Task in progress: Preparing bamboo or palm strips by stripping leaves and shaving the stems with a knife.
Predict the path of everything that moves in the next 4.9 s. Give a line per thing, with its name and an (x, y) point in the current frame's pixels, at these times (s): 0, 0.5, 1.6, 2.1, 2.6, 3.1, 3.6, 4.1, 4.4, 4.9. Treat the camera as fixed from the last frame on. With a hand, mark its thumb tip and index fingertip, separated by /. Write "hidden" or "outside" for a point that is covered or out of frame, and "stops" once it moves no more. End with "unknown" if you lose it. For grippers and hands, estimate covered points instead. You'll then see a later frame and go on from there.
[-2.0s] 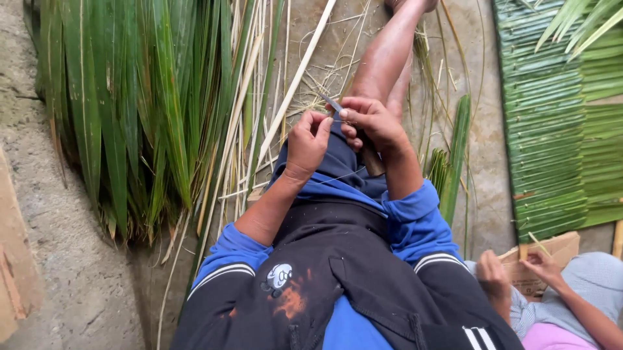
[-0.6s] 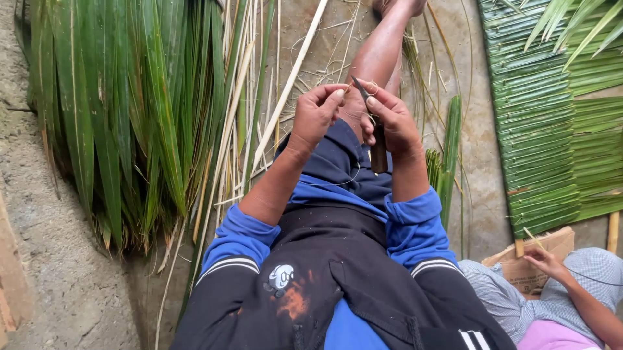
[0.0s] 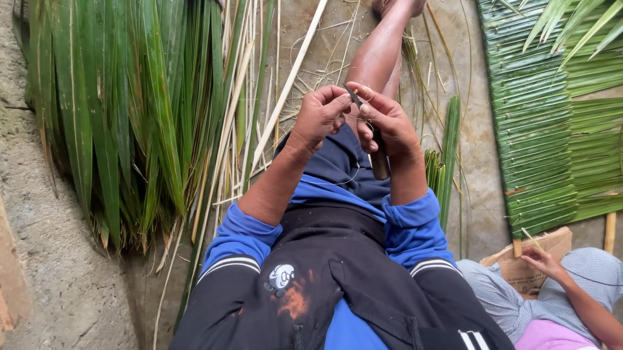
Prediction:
small knife with wooden handle: (373, 132) (374, 133) (360, 141) (361, 139) (422, 93) (370, 135) (350, 145) (353, 144) (352, 143) (359, 147)
thin green palm strip: (349, 96) (352, 100) (337, 105) (341, 105) (361, 145) (327, 106) (328, 111) stops
left hand: (348, 95)/(350, 97) (351, 100)/(351, 102) (334, 102)/(339, 105) (339, 105)/(341, 108) (356, 157)/(355, 158) (325, 107)/(327, 101) (326, 108)/(327, 107) (329, 112)/(333, 110) (331, 113)/(332, 108) (326, 113)/(321, 108)
right hand: (364, 107)/(354, 83) (368, 106)/(360, 89) (354, 116)/(343, 93) (355, 113)/(348, 93) (461, 31)/(453, 8) (367, 106)/(360, 82) (342, 122)/(335, 95) (345, 121)/(339, 97) (344, 116)/(339, 96) (350, 123)/(338, 99)

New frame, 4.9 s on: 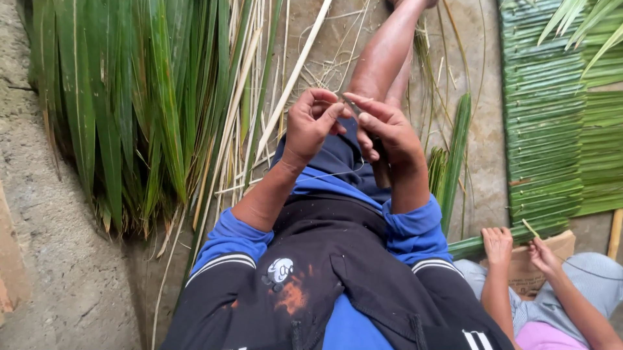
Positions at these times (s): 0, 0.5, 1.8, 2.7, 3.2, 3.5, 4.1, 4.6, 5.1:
small knife with wooden handle: (371, 140) (363, 139) (370, 139) (370, 119) (365, 118) (347, 143) (359, 104) stops
thin green palm strip: (342, 104) (331, 112) (335, 109) (334, 105) (316, 91) (323, 92) (332, 103) (332, 104) (337, 109)
left hand: (340, 103)/(334, 98) (326, 120)/(330, 116) (329, 114)/(332, 110) (329, 115)/(330, 110) (310, 99)/(314, 96) (322, 98)/(321, 89) (328, 105)/(332, 94) (329, 107)/(333, 96) (331, 114)/(336, 101)
right hand: (363, 115)/(352, 90) (352, 111)/(344, 91) (358, 114)/(348, 93) (359, 96)/(350, 80) (371, 89)/(352, 92) (351, 129)/(339, 136) (347, 104)/(356, 111) (335, 101)/(354, 105) (336, 116)/(352, 110)

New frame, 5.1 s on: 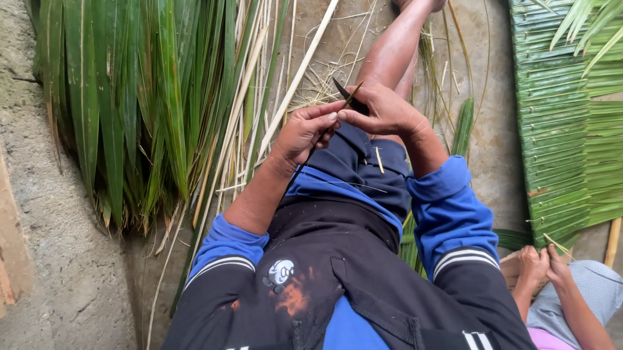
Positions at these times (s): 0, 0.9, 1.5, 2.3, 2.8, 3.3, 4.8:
small knife with wooden handle: (358, 105) (358, 117) (357, 117) (363, 123) (361, 125) (359, 126) (365, 155)
thin green palm strip: (341, 110) (346, 116) (347, 118) (347, 124) (346, 127) (345, 127) (344, 109)
left hand: (335, 115)/(340, 102) (335, 126)/(342, 115) (336, 129)/(341, 117) (339, 134)/(344, 122) (336, 138)/(342, 125) (335, 138)/(339, 125) (346, 104)/(354, 87)
right hand: (339, 118)/(356, 112) (341, 125)/(356, 119) (341, 126)/(357, 123) (346, 131)/(365, 126) (346, 133)/(360, 127) (342, 134)/(356, 126) (369, 89)/(368, 71)

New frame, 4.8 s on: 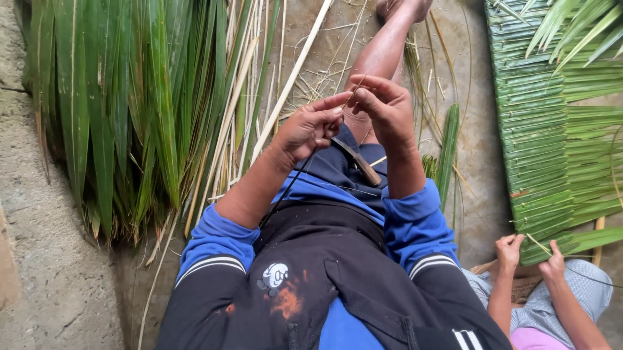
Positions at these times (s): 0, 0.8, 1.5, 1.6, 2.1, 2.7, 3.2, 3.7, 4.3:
small knife with wooden handle: (357, 159) (357, 159) (372, 111) (369, 106) (365, 104) (365, 106) (364, 107) (364, 110) (371, 111)
thin green palm strip: (336, 115) (337, 107) (343, 102) (342, 104) (347, 107) (347, 111) (347, 115) (344, 115) (350, 117)
left hand: (338, 110)/(345, 93) (337, 105)/(344, 95) (339, 106)/(341, 96) (341, 108)/(341, 98) (344, 113)/(346, 103) (342, 116)/(345, 106) (341, 120)/(345, 109) (341, 115)/(343, 107) (347, 117)/(348, 108)
right hand: (359, 95)/(358, 78) (359, 99)/(365, 91) (362, 123)/(365, 115) (355, 109)/(358, 106) (346, 109)/(357, 107) (345, 111)/(365, 106) (343, 114)/(360, 110) (346, 106)/(365, 110) (351, 113)/(367, 112)

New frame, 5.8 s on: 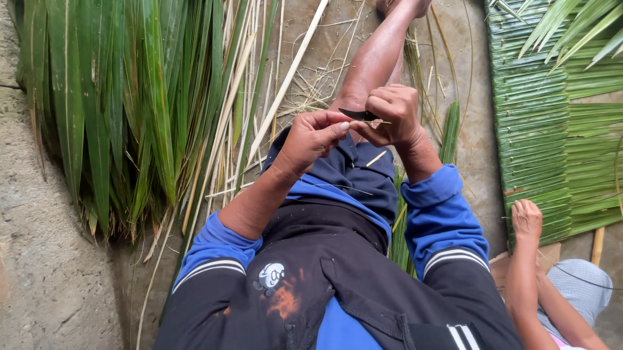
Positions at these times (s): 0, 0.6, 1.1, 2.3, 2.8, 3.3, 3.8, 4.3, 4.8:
small knife with wooden handle: (366, 116) (371, 114) (364, 156) stops
thin green palm strip: (349, 123) (338, 108) (340, 103) (343, 106) (345, 106) (344, 112) (340, 115) (337, 115) (331, 124)
left hand: (345, 124)/(347, 118) (337, 111)/(337, 96) (342, 100)/(348, 87) (346, 101)/(353, 92) (348, 102)/(353, 94) (347, 101)/(355, 97) (366, 70)/(350, 108) (355, 61)/(342, 95) (347, 51)/(339, 84)
right hand: (351, 125)/(376, 116) (349, 128)/(373, 117) (357, 129)/(361, 114) (364, 95)/(373, 93) (364, 105)/(373, 105) (367, 115)/(374, 113) (365, 113)/(371, 112) (363, 120)/(375, 114) (360, 112)/(368, 100)

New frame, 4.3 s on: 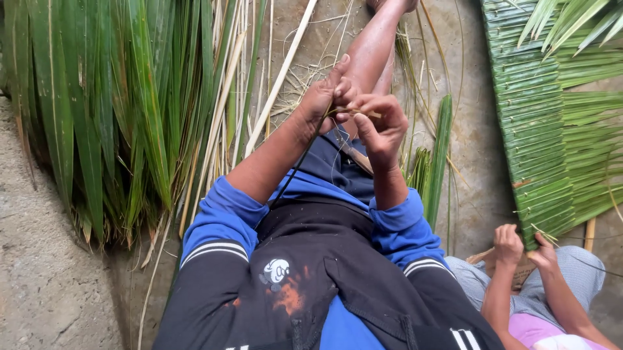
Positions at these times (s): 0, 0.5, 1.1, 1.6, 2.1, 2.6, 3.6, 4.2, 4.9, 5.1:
thin green palm strip: (327, 113) (322, 122) (323, 121) (342, 89) (338, 90) (325, 112) (342, 79) (328, 100) (349, 75) (346, 79)
left hand: (344, 58)/(332, 93) (335, 47)/(328, 82) (342, 36)/(335, 74) (355, 40)/(354, 68) (342, 38)/(344, 60) (326, 25)/(331, 49) (349, 33)/(350, 62) (334, 26)/(336, 47) (355, 35)/(360, 58) (350, 35)/(354, 55)
right hand: (354, 118)/(365, 111) (351, 109)/(358, 97) (327, 125)/(330, 120) (352, 90)/(359, 79) (343, 96)/(350, 85) (330, 117)/(332, 109) (348, 81)/(356, 72) (332, 104)/(335, 94) (357, 77)/(363, 69) (352, 81)/(361, 69)

